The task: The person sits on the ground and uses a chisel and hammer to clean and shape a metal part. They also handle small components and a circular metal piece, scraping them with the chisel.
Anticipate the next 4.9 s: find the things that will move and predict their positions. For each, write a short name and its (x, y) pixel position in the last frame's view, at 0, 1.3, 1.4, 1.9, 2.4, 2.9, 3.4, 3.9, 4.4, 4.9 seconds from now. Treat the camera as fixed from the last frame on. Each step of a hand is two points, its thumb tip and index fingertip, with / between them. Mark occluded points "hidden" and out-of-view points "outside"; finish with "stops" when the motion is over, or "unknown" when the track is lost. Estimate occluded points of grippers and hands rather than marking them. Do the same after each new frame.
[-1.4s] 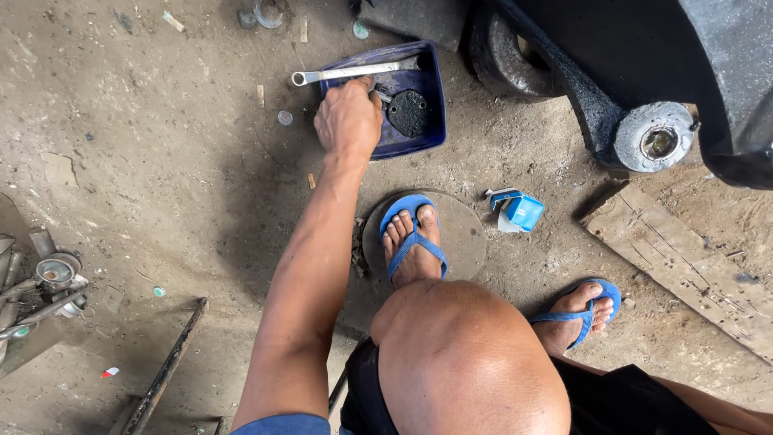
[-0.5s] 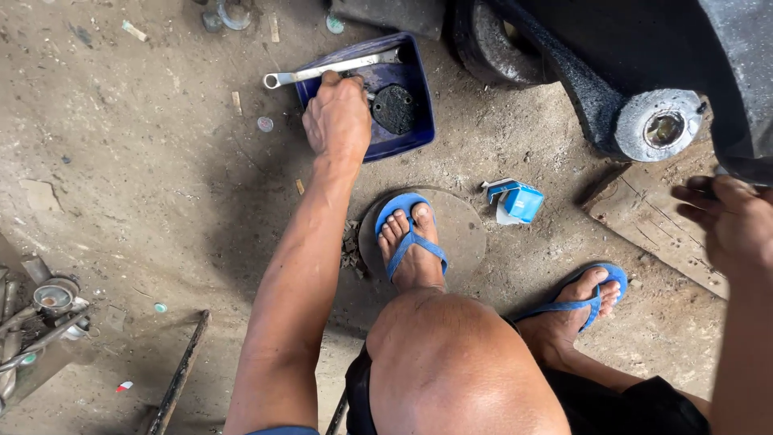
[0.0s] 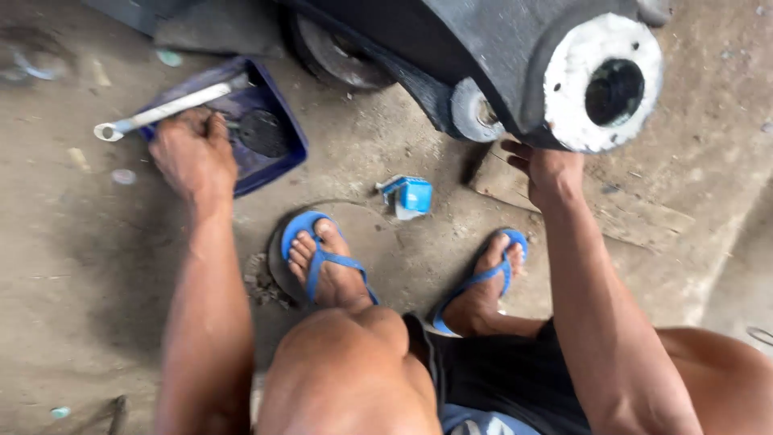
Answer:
left hand: (215, 115)/(214, 119) (317, 212)/(301, 170) (313, 210)/(305, 182) (317, 206)/(315, 186) (313, 204)/(313, 188) (306, 198)/(313, 186) (316, 210)/(312, 198) (305, 199)/(310, 188) (321, 212)/(316, 195) (323, 212)/(318, 195)
right hand: (535, 119)/(534, 116) (336, 195)/(330, 198) (339, 196)/(332, 199) (336, 201)/(328, 207) (335, 197)/(331, 207) (334, 193)/(332, 206) (336, 192)/(338, 207) (335, 194)/(335, 204) (338, 196)/(332, 202) (336, 201)/(332, 208)

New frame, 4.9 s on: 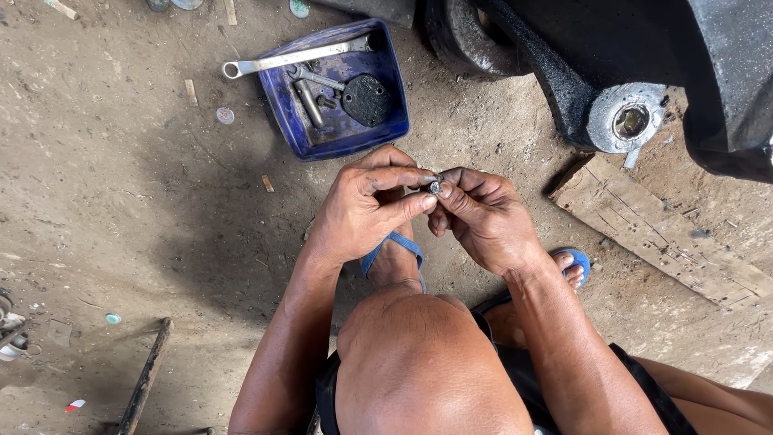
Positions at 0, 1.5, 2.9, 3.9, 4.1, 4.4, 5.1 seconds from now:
small dark bolt: (325, 101) (325, 101) hidden (470, 196) (472, 197) (469, 198) hidden
left hand: (433, 195)/(433, 177) (415, 184)/(413, 176) (321, 118)/(321, 118) (463, 207)/(463, 194) (464, 211)/(463, 194) (465, 217)/(462, 193) (423, 189)/(421, 185)
right hand: (439, 186)/(431, 192) (440, 190)/(431, 193) (526, 241)/(526, 225) (472, 208)/(467, 190) (472, 207)/(470, 190) (470, 210)/(476, 193) (498, 248)/(495, 235)

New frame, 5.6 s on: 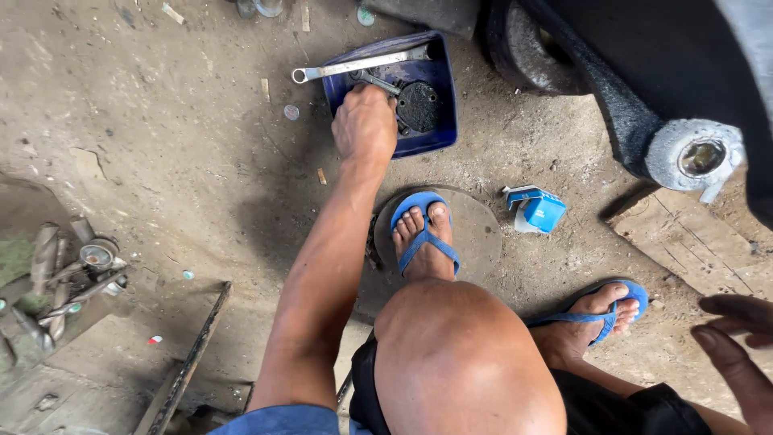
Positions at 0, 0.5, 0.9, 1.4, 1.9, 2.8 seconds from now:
small dark bolt: hidden (444, 179) hidden hidden outside outside
left hand: (396, 101)/(383, 112) (449, 186)/(447, 175) unknown
right hand: (696, 327)/(705, 304) (676, 334)/(674, 300) unknown

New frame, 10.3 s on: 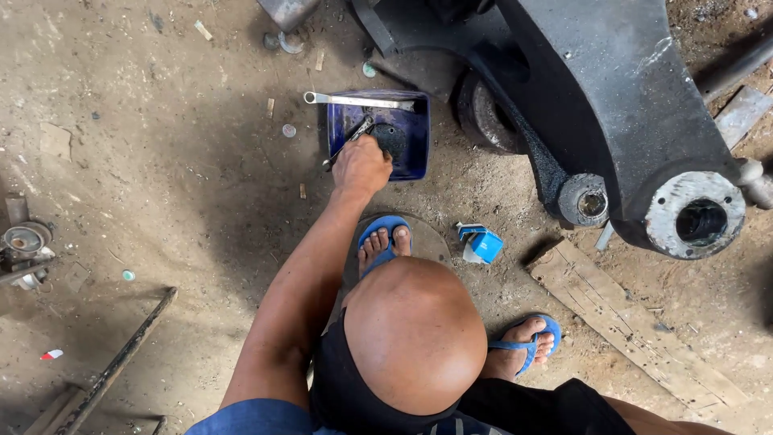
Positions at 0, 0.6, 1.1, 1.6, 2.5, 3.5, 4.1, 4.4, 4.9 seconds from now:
round greasy metal cover plate: (389, 141) (386, 141) hidden hidden outside outside outside outside outside
flat steel chisel blade: (605, 236) hidden hidden outside outside outside outside outside outside
left hand: (385, 153)/(374, 150) (364, 137)/(365, 137) (380, 150)/(376, 142) unknown

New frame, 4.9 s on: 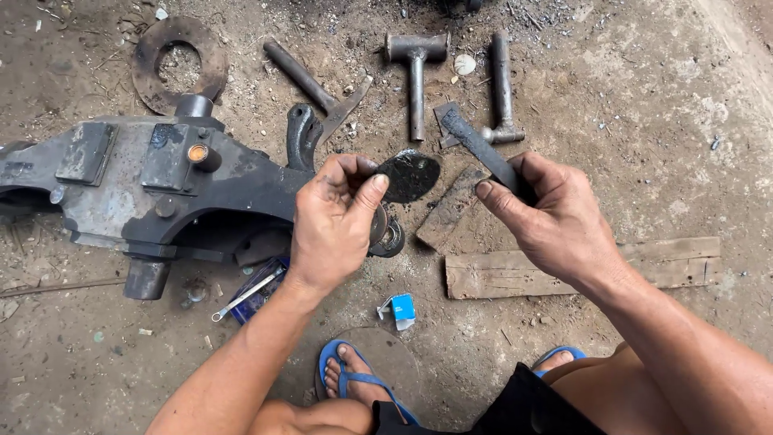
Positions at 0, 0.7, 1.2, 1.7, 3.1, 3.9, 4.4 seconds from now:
round greasy metal cover plate: (407, 176) (436, 210) (440, 212) (412, 127) (455, 165) (510, 174) (533, 179)
flat steel chisel blade: (483, 151) (480, 168) (479, 155) (581, 84) (480, 174) (522, 186) (536, 188)
left hand: (377, 179)/(376, 175) (407, 196)/(404, 189) (411, 206)/(407, 195) (389, 138)/(385, 129) (448, 188)/(442, 184) (495, 191)/(490, 188) (518, 194)/(512, 189)
right hand: (488, 186)/(494, 191) (470, 210)/(481, 216) (475, 199)/(482, 204) (573, 133)/(560, 124) (503, 187)/(500, 191) (543, 203)/(544, 211) (554, 207)/(553, 220)

